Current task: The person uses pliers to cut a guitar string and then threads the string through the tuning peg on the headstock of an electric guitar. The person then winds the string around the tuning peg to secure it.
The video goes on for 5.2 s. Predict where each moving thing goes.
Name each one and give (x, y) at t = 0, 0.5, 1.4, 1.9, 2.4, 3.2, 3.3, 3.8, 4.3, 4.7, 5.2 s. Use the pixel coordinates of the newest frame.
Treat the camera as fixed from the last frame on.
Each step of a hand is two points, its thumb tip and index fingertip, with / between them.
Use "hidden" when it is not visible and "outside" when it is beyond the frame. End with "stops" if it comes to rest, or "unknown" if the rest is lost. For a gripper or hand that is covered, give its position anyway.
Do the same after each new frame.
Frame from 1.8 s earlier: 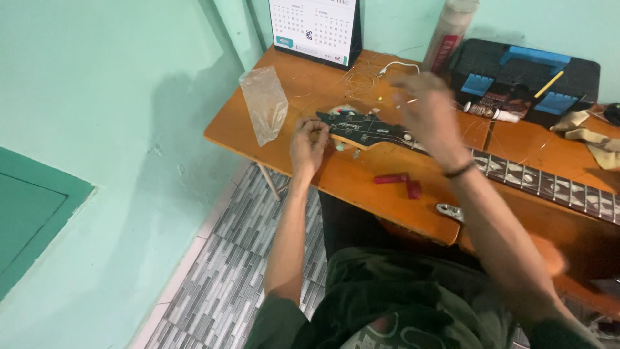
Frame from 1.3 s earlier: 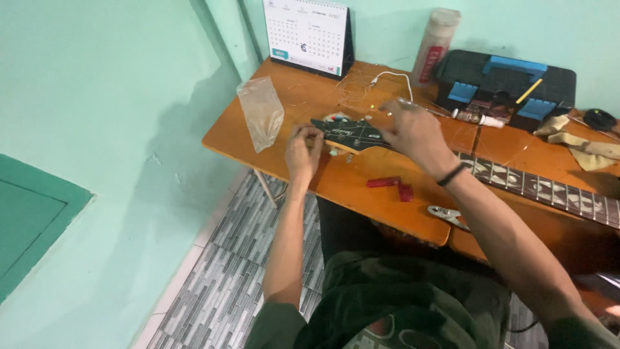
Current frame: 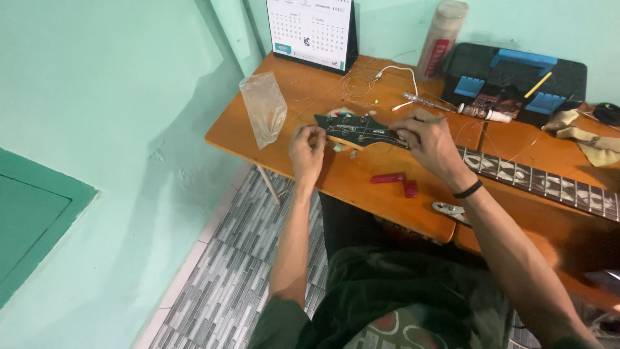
thin metal guitar string: (358, 134) (357, 134) (371, 134) (369, 134) (368, 133) (352, 145) (351, 154) (340, 137) (363, 130) stops
guitar tuning peg: hidden (322, 145) (325, 145) (325, 144) (323, 144) (300, 155) (300, 165) (296, 149) (321, 140) stops
left hand: (322, 131)/(323, 131) (307, 138)/(308, 137) (326, 151)/(325, 151) (327, 144)/(322, 155) (319, 143)/(330, 152) (303, 167)/(296, 163) (304, 171)/(298, 173) (300, 155)/(295, 158) (321, 141)/(321, 154) stops
right hand: (396, 132)/(391, 130) (397, 134)/(390, 130) (400, 133)/(394, 132) (400, 135)/(394, 134) (400, 134)/(393, 133) (389, 152)/(378, 145) (386, 160)/(376, 156) (371, 137)/(364, 135) (396, 130)/(389, 129) stops

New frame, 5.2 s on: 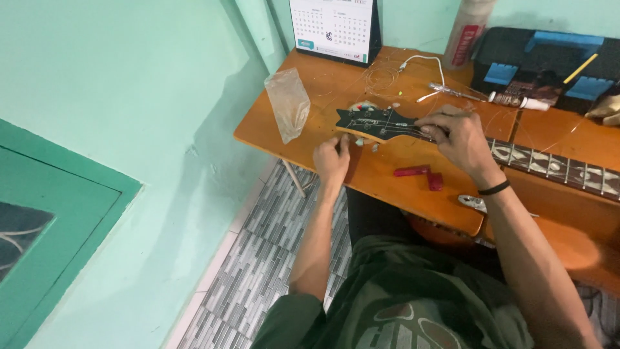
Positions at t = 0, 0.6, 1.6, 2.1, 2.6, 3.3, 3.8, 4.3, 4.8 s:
left hand: (346, 138)/(346, 149) (345, 138)/(344, 151) (343, 136)/(346, 138) (346, 148)/(344, 141) (346, 138)/(344, 148) (340, 138)/(349, 145) (351, 139)/(348, 137) (343, 138)/(348, 144) (343, 137)/(348, 142)
right hand: (421, 127)/(416, 126) (421, 127)/(417, 126) (425, 127)/(419, 126) (425, 127)/(417, 126) (424, 127)/(417, 127) (426, 127)/(417, 127) (432, 134)/(405, 128) (434, 135)/(403, 127) (437, 134)/(405, 127)

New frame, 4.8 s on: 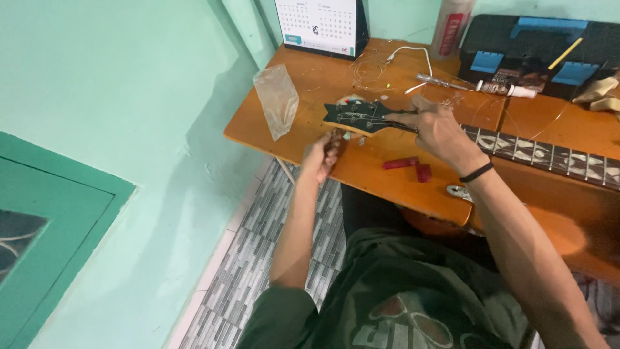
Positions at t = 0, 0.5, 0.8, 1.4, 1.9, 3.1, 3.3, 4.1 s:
red string winder: (409, 166) (409, 166) (409, 166) (409, 166) (409, 166) (409, 166) (409, 166) (399, 181)
left hand: (331, 135)/(337, 139) (331, 135)/(338, 138) (340, 139)/(337, 139) (340, 134)/(336, 144) (329, 133)/(334, 139) (333, 126)/(344, 118) (331, 138)/(342, 119) (389, 185)/(398, 170)
right hand: (423, 129)/(391, 123) (423, 130)/(391, 124) (423, 130)/(392, 124) (409, 128)/(401, 133) (422, 129)/(391, 124) stops

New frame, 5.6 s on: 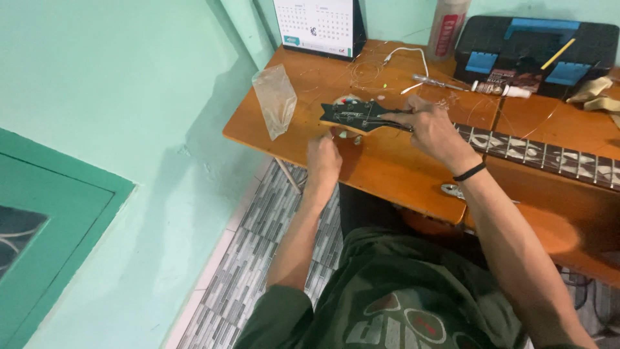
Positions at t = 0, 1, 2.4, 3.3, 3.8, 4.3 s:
thin metal guitar string: (365, 117) (365, 118) (354, 117) (352, 116) (341, 116) (342, 118)
left hand: (335, 150)/(334, 147) (334, 153)/(333, 149) (334, 140)/(342, 108) (331, 141)/(334, 111) (323, 139)/(322, 119) (339, 155)/(320, 129)
right hand: (417, 126)/(385, 121) (415, 125)/(384, 119) (383, 134)/(357, 122) (389, 133)/(355, 119) (381, 131)/(345, 116) (376, 134)/(344, 120)

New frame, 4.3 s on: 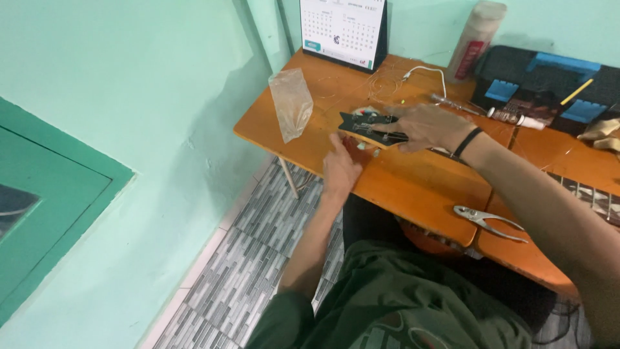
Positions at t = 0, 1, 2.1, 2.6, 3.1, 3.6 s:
left hand: (357, 163)/(340, 135) (340, 146)/(339, 144) (362, 156)/(354, 155) (335, 162)/(334, 144) (339, 172)/(338, 154) (337, 169)/(329, 148)

